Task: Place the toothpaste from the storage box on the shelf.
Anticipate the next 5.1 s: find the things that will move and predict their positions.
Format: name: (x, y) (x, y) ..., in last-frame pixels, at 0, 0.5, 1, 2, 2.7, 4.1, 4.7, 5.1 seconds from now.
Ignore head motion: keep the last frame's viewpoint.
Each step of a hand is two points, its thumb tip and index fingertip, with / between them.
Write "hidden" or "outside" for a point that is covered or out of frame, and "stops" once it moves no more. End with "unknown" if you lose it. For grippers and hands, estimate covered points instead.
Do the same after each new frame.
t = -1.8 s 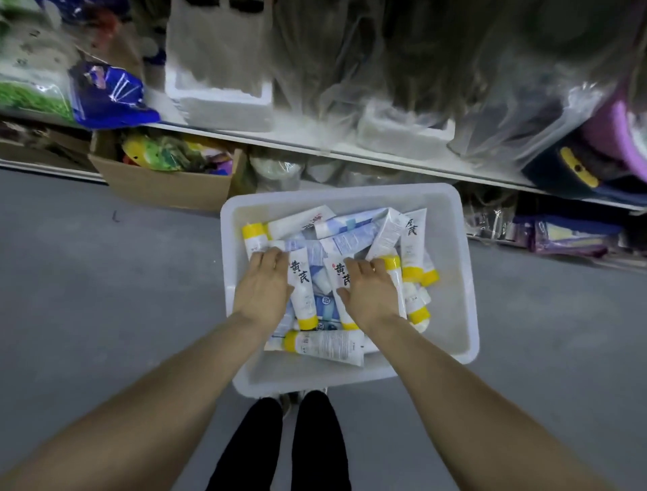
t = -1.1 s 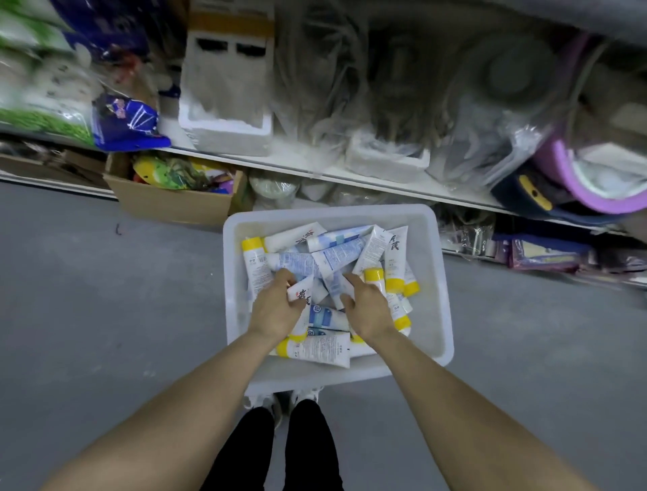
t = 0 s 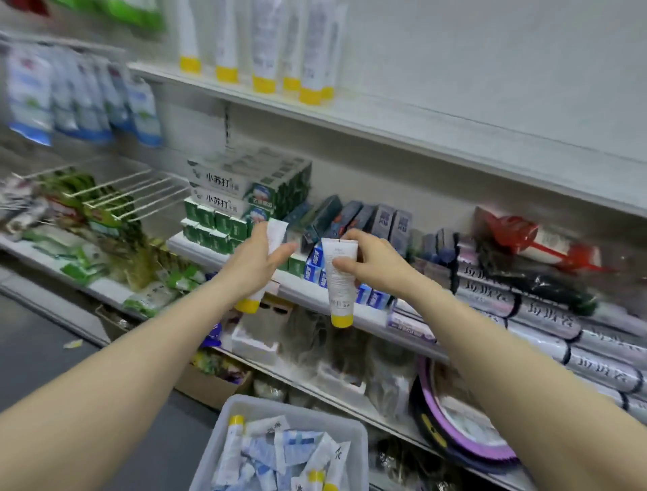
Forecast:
white tube with yellow cap: (263, 265) (269, 108) (280, 48) (364, 46) (369, 62) hidden hidden hidden
white tube with yellow cap: (341, 282) (371, 111) (376, 74) (367, 64) stops
left hand: (296, 242)/(269, 223) (294, 89)/(264, 55) (305, 29)/outside (390, 33)/outside (390, 62)/(371, 39) (243, 446)/(255, 419) outside outside
right hand: (335, 259)/(340, 252) (378, 55)/(387, 43) (383, 13)/outside (399, 30)/(400, 8) (414, 58)/(414, 42) (319, 453)/(322, 427) outside/(317, 461) (311, 489)/(314, 467)

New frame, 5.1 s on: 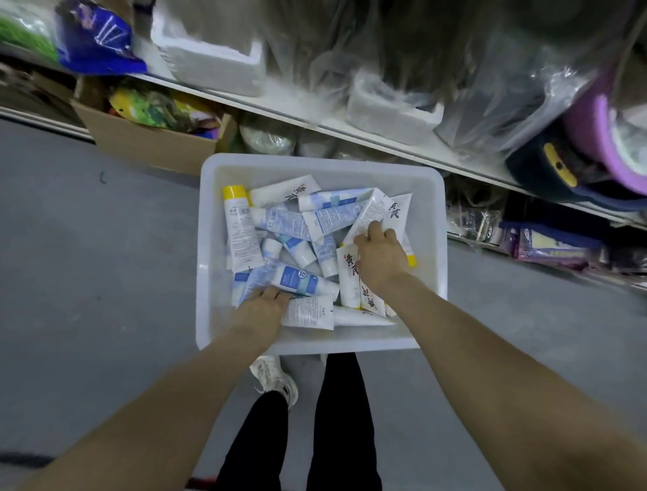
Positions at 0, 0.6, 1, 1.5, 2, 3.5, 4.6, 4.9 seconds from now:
white tube with yellow cap: (301, 313) (287, 299) (218, 202) hidden hidden hidden hidden hidden
white tube with yellow cap: (371, 286) (404, 289) (642, 237) hidden hidden hidden hidden hidden
left hand: (274, 312)/(286, 289) (276, 302)/(260, 269) (230, 196)/(124, 94) unknown
right hand: (362, 261)/(361, 236) (431, 262)/(431, 259) (560, 194)/(577, 185) unknown

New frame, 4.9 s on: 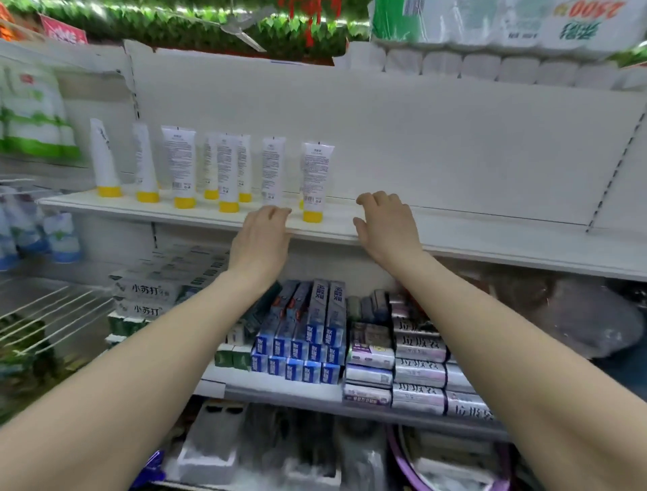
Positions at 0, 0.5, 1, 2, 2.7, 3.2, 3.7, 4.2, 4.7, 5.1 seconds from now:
white tube with yellow cap: outside outside outside outside outside (251, 384) (281, 220) (277, 190) (286, 193) (352, 181)
white tube with yellow cap: outside outside outside outside outside (327, 375) (374, 180) (344, 181) (339, 178) hidden
left hand: (285, 232)/(285, 205) (242, 395)/(245, 365) outside outside outside (261, 378)/(253, 359) (290, 203)/(279, 190) (287, 172)/(277, 163) (295, 178)/(288, 166) (359, 167)/(358, 154)
right hand: (359, 217)/(362, 202) (325, 410)/(328, 384) outside outside outside (332, 343)/(337, 322) (384, 150)/(385, 143) (347, 156)/(348, 151) (343, 162)/(346, 149) (386, 151)/(377, 140)

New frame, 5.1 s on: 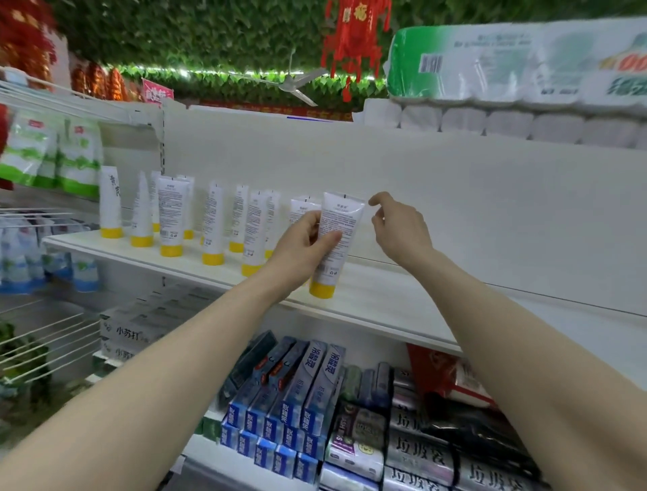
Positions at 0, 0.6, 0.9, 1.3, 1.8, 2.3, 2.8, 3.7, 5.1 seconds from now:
white tube with yellow cap: outside outside outside outside outside outside outside outside (181, 462)
left hand: (337, 232)/(339, 217) (353, 279)/(341, 265) (347, 284)/(340, 275) (334, 284)/(328, 278) (269, 356)/(274, 323) outside outside outside (183, 473)/(182, 463)
right hand: (382, 212)/(375, 199) (387, 220)/(379, 213) (384, 238)/(381, 227) (383, 252)/(382, 238) (365, 326)/(370, 301) outside outside outside outside/(334, 489)

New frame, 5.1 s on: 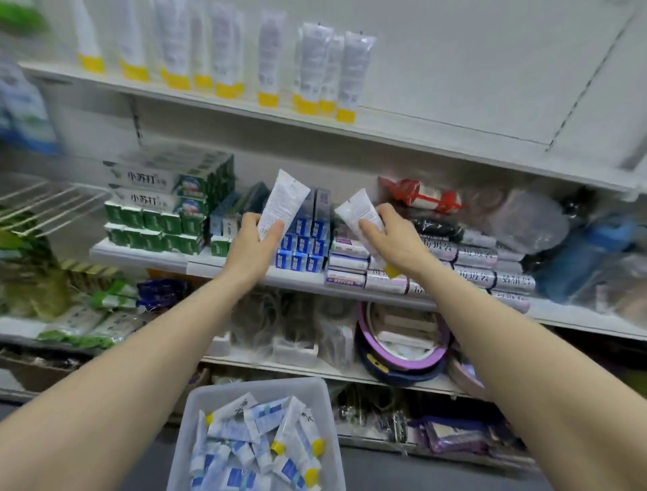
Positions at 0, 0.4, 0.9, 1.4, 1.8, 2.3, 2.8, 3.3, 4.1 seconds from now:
white tube with yellow cap: (278, 211) (325, 101) (334, 72) (325, 79) (346, 86) (369, 96) (366, 96) (363, 95) (376, 96)
white tube with yellow cap: (368, 231) (428, 116) (424, 73) (382, 81) (376, 80) (391, 76) (389, 78) (387, 80) hidden
left hand: (279, 218)/(269, 222) (327, 105)/(318, 110) (360, 73)/(350, 77) (353, 77)/(346, 76) (379, 85)/(367, 83) (395, 93)/(389, 88) (397, 108)/(383, 99) (394, 116)/(380, 114) (362, 151)/(357, 131)
right hand: (363, 220)/(370, 220) (426, 93)/(432, 93) (426, 54)/(437, 42) (384, 67)/(390, 45) (378, 67)/(383, 43) (387, 66)/(389, 46) (385, 67)/(387, 45) (385, 70)/(387, 44) (426, 129)/(431, 109)

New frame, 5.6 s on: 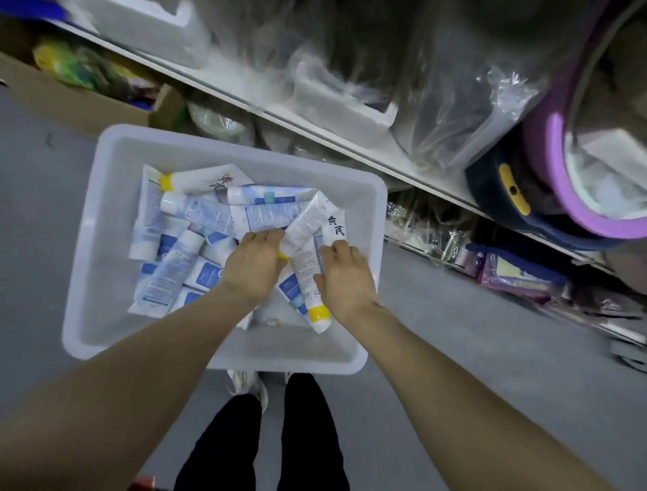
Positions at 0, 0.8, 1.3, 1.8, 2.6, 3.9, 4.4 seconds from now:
white tube with yellow cap: (306, 225) (240, 254) (172, 260) hidden hidden hidden hidden
white tube with yellow cap: (310, 283) (306, 276) (447, 275) hidden hidden hidden hidden
left hand: (281, 260)/(280, 234) (225, 294)/(211, 280) (162, 348)/(156, 298) unknown
right hand: (320, 274)/(326, 255) (315, 292)/(320, 262) (445, 259)/(485, 203) unknown

